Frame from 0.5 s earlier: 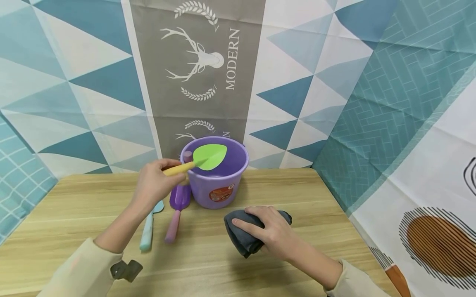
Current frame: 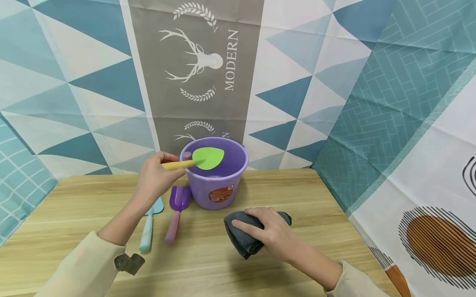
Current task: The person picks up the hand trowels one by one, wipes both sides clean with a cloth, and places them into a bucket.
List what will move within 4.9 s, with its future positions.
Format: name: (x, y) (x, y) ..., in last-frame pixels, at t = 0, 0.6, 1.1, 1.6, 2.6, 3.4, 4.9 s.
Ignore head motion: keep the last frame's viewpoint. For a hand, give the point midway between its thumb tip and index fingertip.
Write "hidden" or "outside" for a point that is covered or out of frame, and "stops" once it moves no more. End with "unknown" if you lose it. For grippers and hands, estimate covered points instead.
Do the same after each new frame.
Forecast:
left hand: (176, 166) (175, 163) (173, 159) (177, 156) (184, 154) stops

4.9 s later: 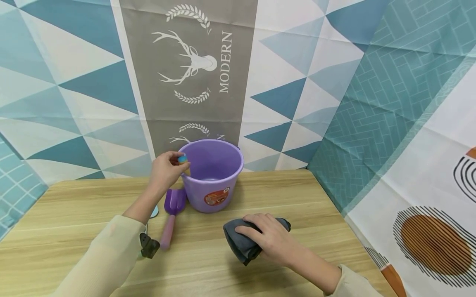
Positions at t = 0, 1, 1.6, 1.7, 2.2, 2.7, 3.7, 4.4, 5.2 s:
light blue trowel: (152, 215) (152, 215) (152, 215) (152, 215) (152, 215) (152, 215) (152, 215) (143, 219) (141, 218)
left hand: (180, 159) (174, 159) (163, 169) (161, 172) (148, 187) (138, 208) (134, 230) (134, 231) (131, 228)

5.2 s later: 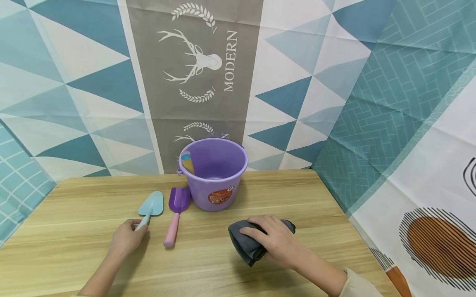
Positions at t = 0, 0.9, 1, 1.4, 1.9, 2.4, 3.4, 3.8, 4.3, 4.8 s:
light blue trowel: (147, 216) (140, 214) (141, 214) (150, 217) (161, 226) (174, 230) (198, 233) (203, 230) (201, 227) (208, 227)
dark gray cloth: (256, 238) (256, 233) (256, 232) (254, 227) (248, 224) (238, 220) (229, 221) (232, 220) (251, 214) (240, 217)
left hand: (136, 225) (126, 224) (127, 225) (133, 229) (143, 236) (156, 240) (185, 240) (189, 237) (184, 237) (191, 237)
right hand: (242, 241) (243, 235) (243, 235) (241, 231) (234, 227) (224, 221) (209, 221) (211, 222) (227, 217) (214, 216)

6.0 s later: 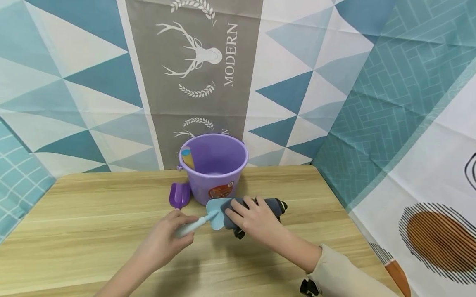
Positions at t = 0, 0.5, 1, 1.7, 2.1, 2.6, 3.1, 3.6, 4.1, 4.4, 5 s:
light blue trowel: (206, 219) (209, 216) (208, 219) (211, 218) (207, 219) (211, 222) (209, 219) (211, 214) (208, 217) (208, 220) (216, 214)
dark gray cloth: (251, 214) (245, 220) (255, 215) (244, 218) (259, 208) (243, 214) (257, 207) (244, 222) (264, 209) (267, 209) (258, 202)
left hand: (190, 230) (192, 227) (191, 229) (195, 230) (190, 233) (197, 233) (191, 231) (193, 227) (190, 232) (190, 233) (200, 227)
right hand: (227, 213) (223, 220) (230, 214) (218, 216) (234, 205) (217, 210) (233, 204) (221, 221) (242, 207) (252, 206) (249, 192)

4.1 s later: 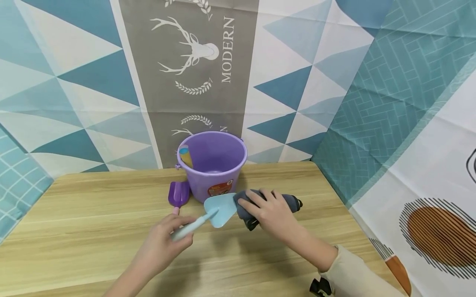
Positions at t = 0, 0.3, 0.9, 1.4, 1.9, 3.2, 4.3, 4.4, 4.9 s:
light blue trowel: (207, 216) (207, 219) (215, 213) (216, 207) (213, 209) (221, 211) (220, 209) (220, 209) (218, 214)
dark gray cloth: (263, 207) (266, 207) (257, 200) (245, 205) (255, 200) (255, 205) (246, 213) (244, 218) (255, 200)
left hand: (189, 231) (188, 232) (199, 227) (202, 223) (199, 226) (205, 228) (203, 226) (202, 226) (199, 230)
right hand: (241, 205) (251, 204) (247, 190) (237, 199) (246, 191) (246, 197) (237, 206) (234, 209) (246, 194)

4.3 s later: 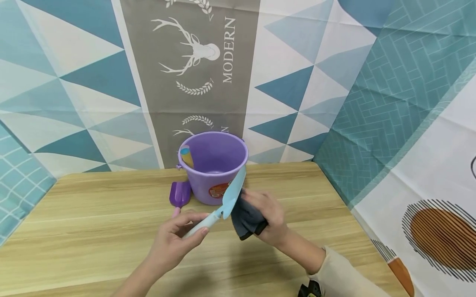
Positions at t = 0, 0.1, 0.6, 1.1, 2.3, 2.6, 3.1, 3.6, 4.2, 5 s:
light blue trowel: (221, 210) (221, 210) (219, 215) (219, 213) (217, 209) (217, 205) (205, 195) (198, 187) (196, 177) (194, 169)
dark gray cloth: (247, 214) (245, 219) (256, 201) (234, 224) (253, 202) (242, 217) (245, 223) (250, 225) stops
left hand: (204, 227) (202, 227) (200, 231) (199, 228) (201, 222) (201, 220) (189, 211) (183, 203) (179, 192) (178, 180)
right hand: (238, 207) (235, 210) (247, 195) (226, 218) (246, 193) (233, 210) (232, 220) (236, 222) (240, 225) (239, 225)

